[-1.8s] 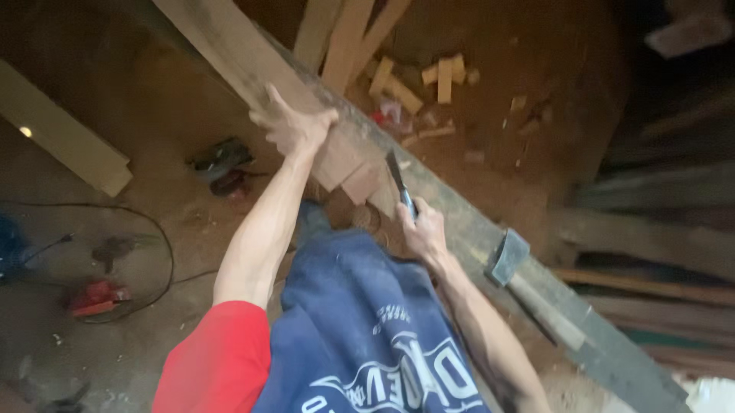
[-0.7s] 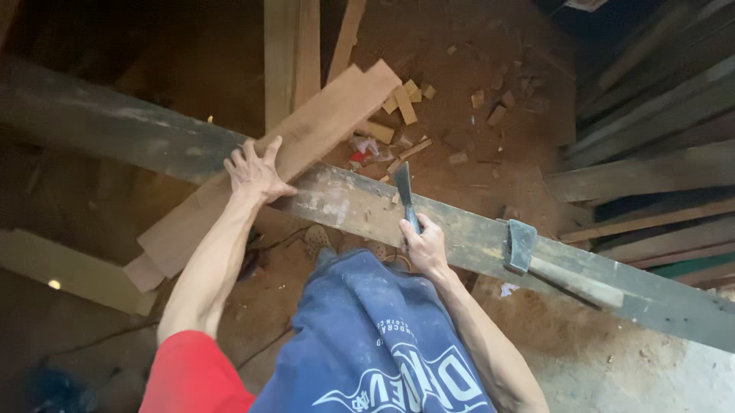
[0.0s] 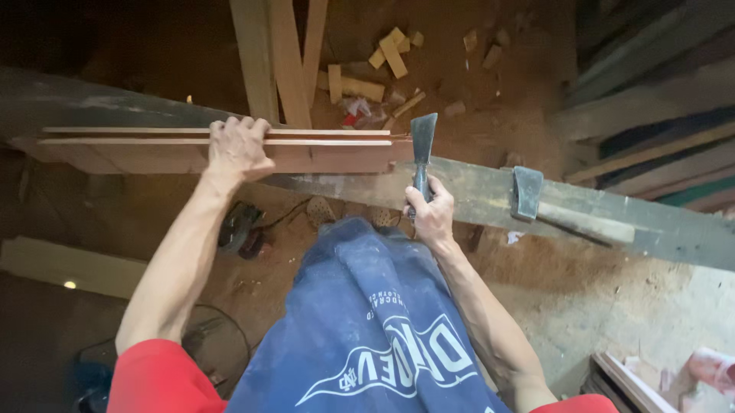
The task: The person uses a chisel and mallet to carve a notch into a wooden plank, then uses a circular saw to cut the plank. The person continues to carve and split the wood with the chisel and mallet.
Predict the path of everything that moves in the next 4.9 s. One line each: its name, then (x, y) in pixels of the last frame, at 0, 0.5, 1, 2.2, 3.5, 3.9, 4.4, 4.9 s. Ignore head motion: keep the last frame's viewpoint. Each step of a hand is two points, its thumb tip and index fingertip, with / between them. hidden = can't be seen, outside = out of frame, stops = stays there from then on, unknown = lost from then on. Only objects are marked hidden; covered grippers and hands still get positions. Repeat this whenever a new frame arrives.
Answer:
wide-blade metal chisel: (421, 161) (469, 163) (465, 159) (452, 154) (434, 168) (448, 152) (388, 165) (423, 174)
grooved reddish plank with notched ends: (218, 150) (234, 161) (236, 166) (215, 160) (212, 165) (213, 162) (202, 164) (227, 167)
left hand: (267, 159)/(261, 131) (332, 177)/(320, 151) (331, 174)/(319, 150) (327, 174)/(317, 150) (319, 172)/(312, 153) (320, 173)/(311, 150) (278, 172)/(251, 151) (236, 157)/(181, 126)
right hand: (410, 189)/(415, 175) (458, 186)/(466, 161) (502, 131)/(497, 145) (481, 129)/(486, 137) (463, 151)/(463, 160) (484, 132)/(484, 148) (381, 163)/(383, 153) (398, 174)/(410, 168)

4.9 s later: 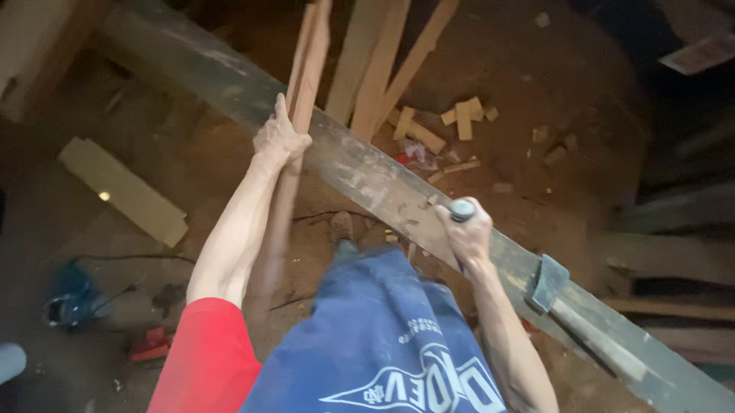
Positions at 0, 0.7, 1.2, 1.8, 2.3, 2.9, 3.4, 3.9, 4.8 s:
wide-blade metal chisel: (461, 218) (520, 241) (541, 198) (510, 211) (507, 202) (461, 201) (473, 206) (423, 274) (177, 242)
grooved reddish plank with notched ends: (293, 143) (321, 154) (332, 152) (324, 153) (321, 144) (309, 147) (322, 158) (329, 237) (137, 257)
left hand: (305, 138)/(274, 95) (313, 139)/(257, 137) (409, 194)/(393, 164) (401, 189)/(387, 166) (398, 188)/(386, 163) (397, 190)/(385, 162) (386, 172)/(385, 167) (319, 241)/(320, 230) (155, 277)/(147, 267)
right hand: (438, 209)/(450, 208) (538, 218)/(543, 225) (572, 180)/(571, 191) (557, 203)/(551, 214) (550, 192)/(543, 205) (457, 195)/(463, 190) (452, 195)/(467, 193) (386, 239)/(382, 235) (164, 259)/(180, 251)

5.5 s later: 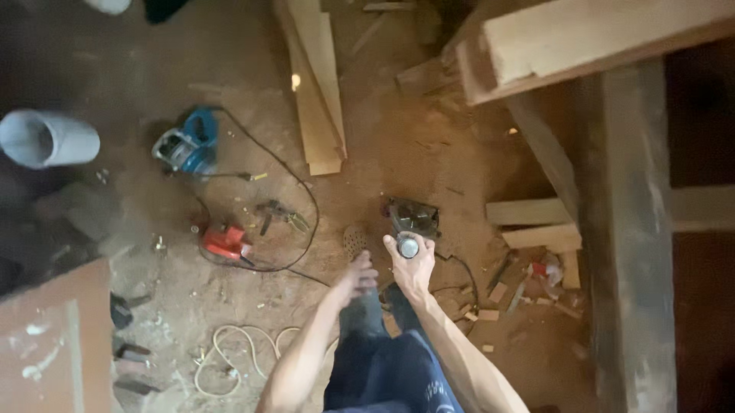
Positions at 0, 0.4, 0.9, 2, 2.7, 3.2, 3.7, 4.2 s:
wide-blade metal chisel: (408, 247) (447, 252) (577, 239) (615, 293) (682, 406) outside outside outside
light wooden plank with saw cuts: (609, 32) (609, 32) (664, 30) (686, 150) (676, 242) (717, 300) (702, 339) (698, 367)
left hand: (363, 250)/(369, 260) (454, 251)/(453, 252) (511, 117)/(516, 38) (533, 155)/(553, 128) (537, 139)/(573, 80) (612, 308)/(678, 312) (619, 378)/(681, 378) (625, 399)/(686, 392)
right hand: (388, 240)/(403, 237) (457, 289)/(462, 278) (547, 246)/(547, 241) (569, 282)/(583, 287) (637, 382)/(652, 391) (643, 412)/outside outside outside

